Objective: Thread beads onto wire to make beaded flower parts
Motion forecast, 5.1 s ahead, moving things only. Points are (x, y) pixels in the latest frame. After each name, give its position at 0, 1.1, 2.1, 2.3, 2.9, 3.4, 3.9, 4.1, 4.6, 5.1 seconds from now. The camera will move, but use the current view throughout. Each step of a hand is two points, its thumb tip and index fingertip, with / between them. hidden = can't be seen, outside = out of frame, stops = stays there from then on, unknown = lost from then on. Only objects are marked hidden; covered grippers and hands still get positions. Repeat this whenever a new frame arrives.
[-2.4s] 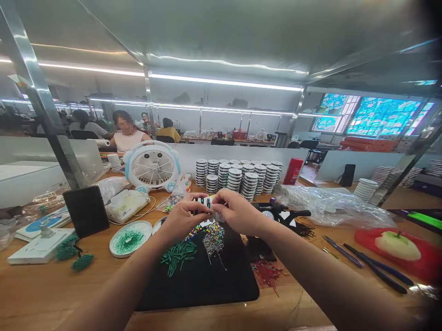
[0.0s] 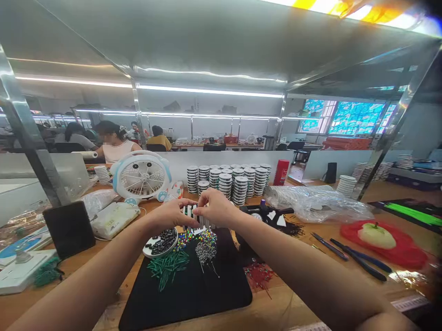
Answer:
left hand: (198, 224)/(200, 206) (188, 214)/(190, 214) (184, 212)/(186, 213) (184, 197)/(185, 196) (181, 224)/(189, 224) (180, 234)/(189, 234) (186, 215)/(186, 215) (186, 208)/(185, 210) (186, 208)/(185, 209) (187, 209)/(188, 207)
right hand: (194, 211)/(200, 211) (213, 206)/(210, 203) (203, 199)/(207, 204) (206, 202)/(208, 205) (210, 207)/(209, 209) (209, 205)/(208, 206) (200, 220)/(199, 220) (199, 253)/(199, 259) (197, 238)/(197, 239) unknown

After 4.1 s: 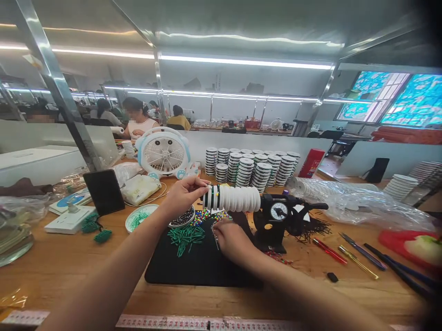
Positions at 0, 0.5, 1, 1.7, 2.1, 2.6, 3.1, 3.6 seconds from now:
left hand: (208, 189)/(206, 190) (208, 188)/(206, 189) (208, 189)/(209, 187) (209, 192)/(213, 190) (209, 192)/(213, 189) (208, 195)/(210, 189) (208, 199)/(204, 171) (208, 201)/(203, 171)
right hand: (216, 232)/(215, 238) (213, 218)/(213, 219) unknown

